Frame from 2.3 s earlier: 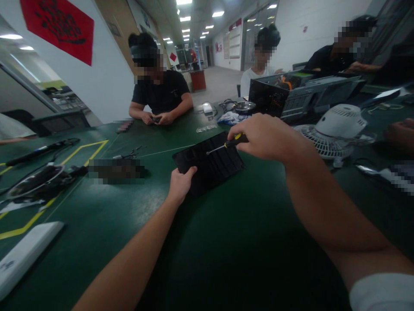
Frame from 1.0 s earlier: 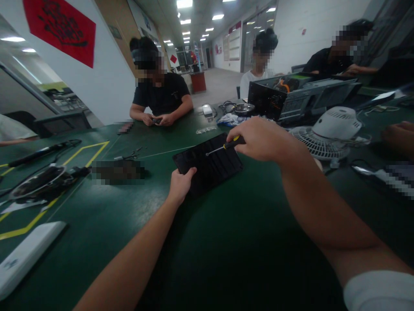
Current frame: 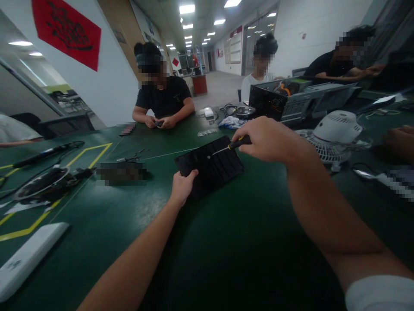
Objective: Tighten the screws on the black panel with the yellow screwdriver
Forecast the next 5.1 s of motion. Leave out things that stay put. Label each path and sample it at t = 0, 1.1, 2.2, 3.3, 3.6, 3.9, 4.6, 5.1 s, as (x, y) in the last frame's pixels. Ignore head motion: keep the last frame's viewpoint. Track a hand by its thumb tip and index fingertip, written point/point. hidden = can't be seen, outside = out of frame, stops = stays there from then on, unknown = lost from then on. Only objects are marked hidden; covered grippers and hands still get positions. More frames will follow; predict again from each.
right hand: (241, 146)/(232, 142) (238, 143)/(226, 144) (236, 148)/(230, 143) (234, 148)/(239, 151) (240, 152)/(234, 149) (232, 146)/(239, 147) (237, 142)/(237, 139) (233, 148)/(231, 143)

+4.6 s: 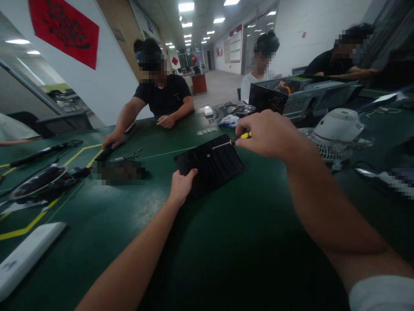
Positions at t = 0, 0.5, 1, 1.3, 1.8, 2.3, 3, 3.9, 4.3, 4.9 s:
yellow and black screwdriver: (234, 141) (229, 145) (229, 145) (228, 147) (227, 150) (232, 144) stops
right hand: (238, 141)/(237, 137) (233, 147)/(231, 142) (233, 147)/(230, 142) (235, 148)/(228, 142) (229, 147)/(235, 146) (235, 141)/(237, 141) (230, 144)/(232, 142) (236, 149)/(237, 144) stops

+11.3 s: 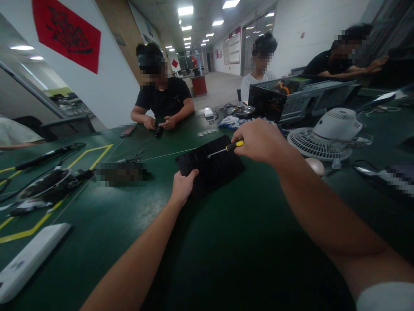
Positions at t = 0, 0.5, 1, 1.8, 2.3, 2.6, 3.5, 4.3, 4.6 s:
right hand: (238, 149)/(233, 144) (234, 149)/(241, 151) (234, 148)/(234, 146) (234, 149)/(235, 147) (231, 149)/(233, 148) (231, 150)/(234, 149) (232, 150)/(235, 151) stops

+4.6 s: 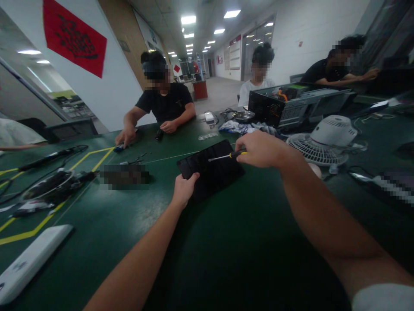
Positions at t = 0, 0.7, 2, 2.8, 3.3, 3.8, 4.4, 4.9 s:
right hand: (241, 156)/(238, 155) (236, 157)/(236, 156) (237, 150)/(237, 147) (235, 152)/(230, 148) (234, 153)/(229, 149) (233, 151)/(231, 148) (234, 148)/(242, 153) (242, 152)/(239, 148)

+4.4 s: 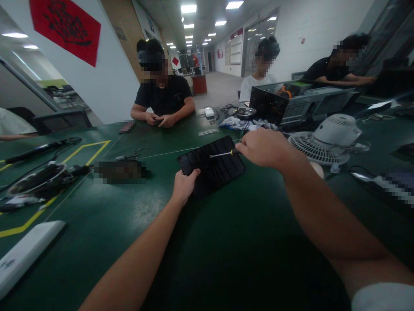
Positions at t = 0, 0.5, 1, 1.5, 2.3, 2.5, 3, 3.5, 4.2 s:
right hand: (237, 145)/(245, 151) (245, 149)/(242, 145) (242, 151)/(238, 146) (241, 152)/(238, 148) (240, 153)/(239, 146) (245, 151)/(242, 148) (243, 150)/(236, 145) (242, 149)/(235, 144) (241, 151)/(240, 148)

